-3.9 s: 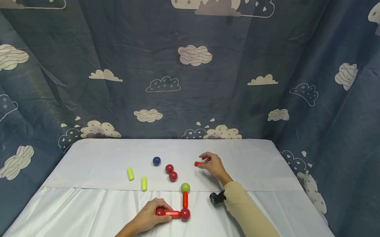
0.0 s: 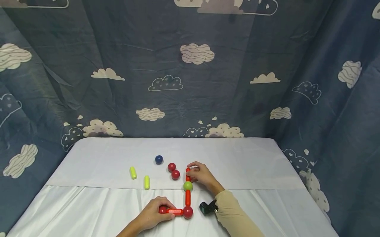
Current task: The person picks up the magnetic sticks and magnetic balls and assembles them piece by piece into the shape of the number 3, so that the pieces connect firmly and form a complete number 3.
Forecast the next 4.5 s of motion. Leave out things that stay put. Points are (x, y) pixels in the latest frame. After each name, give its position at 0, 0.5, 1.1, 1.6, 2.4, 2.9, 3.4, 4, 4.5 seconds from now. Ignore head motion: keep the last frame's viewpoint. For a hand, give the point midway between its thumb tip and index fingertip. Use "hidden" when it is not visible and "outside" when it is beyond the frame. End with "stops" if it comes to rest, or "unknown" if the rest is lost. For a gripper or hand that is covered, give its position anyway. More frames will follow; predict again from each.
red magnetic ball: (172, 167) (172, 167) (172, 167) (172, 167) (172, 167) (177, 162) (186, 162) (189, 165) (189, 166)
right hand: (192, 169) (194, 170) (191, 167) (180, 163) (175, 166) (181, 160) (191, 160) (193, 164) (193, 164)

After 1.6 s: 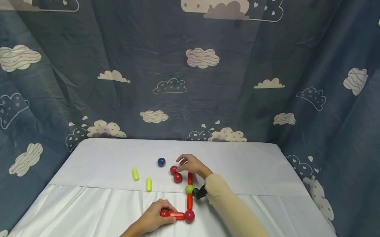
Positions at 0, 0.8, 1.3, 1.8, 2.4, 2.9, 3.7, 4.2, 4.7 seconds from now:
red magnetic ball: (174, 170) (174, 170) (180, 164) (189, 164) (191, 168) stops
right hand: (182, 166) (177, 169) (183, 163) (193, 163) (195, 167) (196, 167) (195, 167) (200, 169) (200, 176)

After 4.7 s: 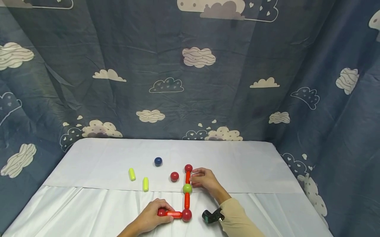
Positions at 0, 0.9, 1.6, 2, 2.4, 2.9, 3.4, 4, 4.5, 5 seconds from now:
yellow magnetic stick: (145, 184) (145, 184) (145, 184) (145, 184) (145, 184) (146, 183) (146, 183) (148, 181) (158, 173) (169, 165)

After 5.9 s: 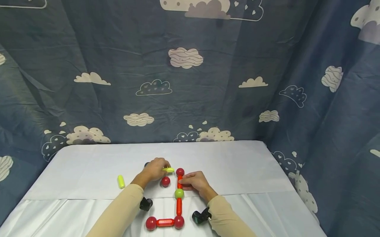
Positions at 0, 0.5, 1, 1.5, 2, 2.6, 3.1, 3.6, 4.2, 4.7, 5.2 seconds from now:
red magnetic ball: (166, 181) (166, 181) (166, 181) (166, 181) (166, 182) (164, 182) (160, 183) (158, 180) (160, 175) stops
left hand: (174, 171) (176, 173) (176, 172) (171, 170) (174, 179) (173, 184) (171, 185) (169, 178) stops

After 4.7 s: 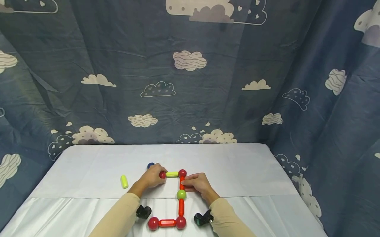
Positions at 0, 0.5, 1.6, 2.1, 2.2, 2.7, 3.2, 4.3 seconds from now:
left hand: (172, 176) (173, 176) (172, 175) (172, 175) (172, 175) (169, 172) (141, 171) (132, 180)

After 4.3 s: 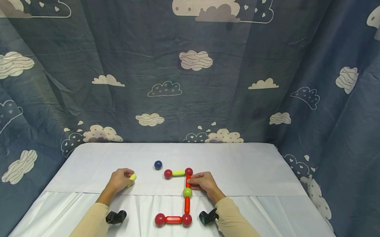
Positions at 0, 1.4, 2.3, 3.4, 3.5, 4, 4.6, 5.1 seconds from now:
yellow magnetic stick: (131, 180) (154, 184) (169, 190) (176, 192) stops
left hand: (139, 177) (163, 184) (176, 191) (183, 193) (182, 192) (170, 180) (161, 163) (165, 163)

